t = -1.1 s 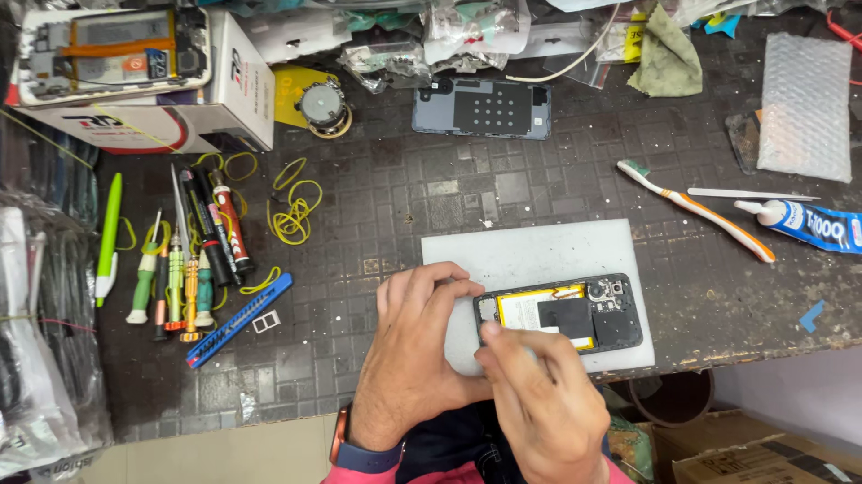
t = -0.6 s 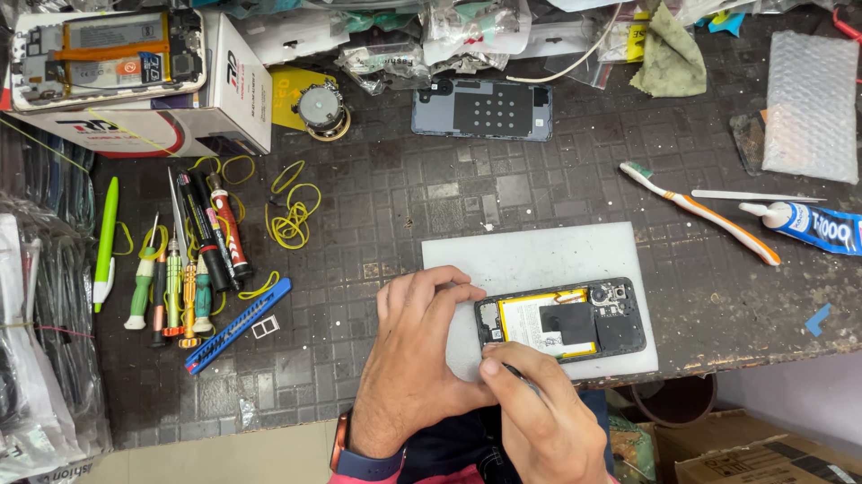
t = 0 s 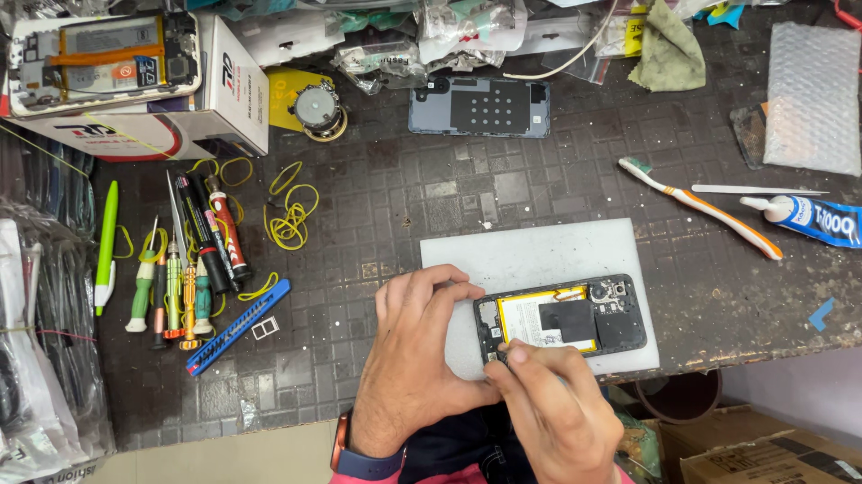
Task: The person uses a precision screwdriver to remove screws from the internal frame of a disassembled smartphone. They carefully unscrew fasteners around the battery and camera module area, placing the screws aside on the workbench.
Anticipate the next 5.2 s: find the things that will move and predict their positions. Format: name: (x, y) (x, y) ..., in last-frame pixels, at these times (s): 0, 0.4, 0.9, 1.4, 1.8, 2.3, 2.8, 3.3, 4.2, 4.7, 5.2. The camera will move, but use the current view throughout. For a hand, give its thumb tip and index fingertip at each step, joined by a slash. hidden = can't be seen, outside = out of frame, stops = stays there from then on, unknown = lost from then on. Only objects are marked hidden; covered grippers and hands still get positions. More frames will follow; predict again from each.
dark gray metal precision screwdriver: (508, 355) (534, 305) (513, 99) (487, 129) (542, 102) (572, 278) (547, 282) stops
left hand: (498, 382)/(476, 294) (499, 377)/(474, 291) (496, 380)/(471, 294) (498, 376)/(473, 294) (500, 376)/(474, 294) (500, 377)/(474, 292) (497, 371)/(473, 291) (499, 372)/(477, 290) (503, 366)/(480, 303) (505, 364)/(475, 307) (503, 366)/(472, 312)
right hand: (489, 361)/(521, 345) (531, 321)/(536, 252) (505, 115)/(512, 52) (481, 143)/(486, 113) (525, 118)/(557, 56) (546, 297)/(595, 236) (526, 304)/(560, 249) (525, 308)/(553, 255) (526, 308)/(561, 259) stops

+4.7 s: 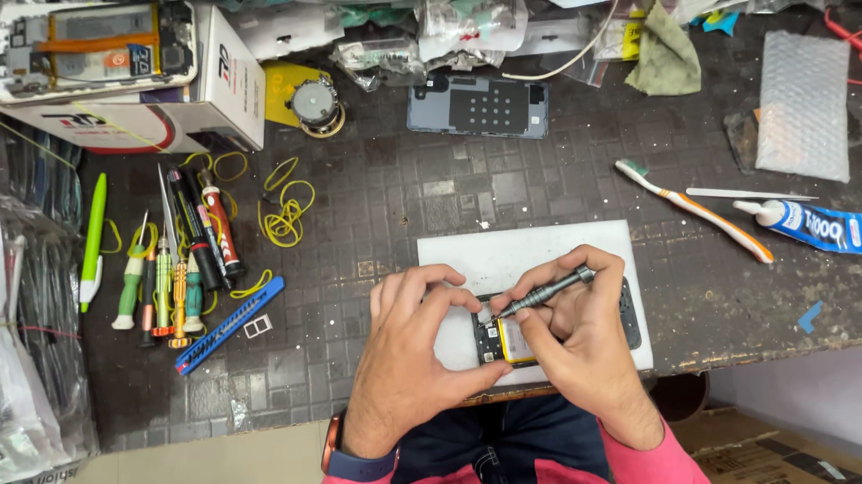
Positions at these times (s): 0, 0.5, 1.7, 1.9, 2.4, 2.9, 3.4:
dark gray metal precision screwdriver: (543, 293) (545, 291) (545, 299) (533, 315) hidden hidden hidden
left hand: (502, 368)/(473, 310) (500, 370)/(469, 316) (505, 380)/(473, 303) (503, 379)/(473, 292) stops
right hand: (526, 308)/(559, 258) (526, 311)/(563, 258) (525, 316)/(562, 268) (513, 328)/(545, 285) (517, 349)/(481, 300) (528, 361)/(478, 311) (480, 351)/(470, 296)

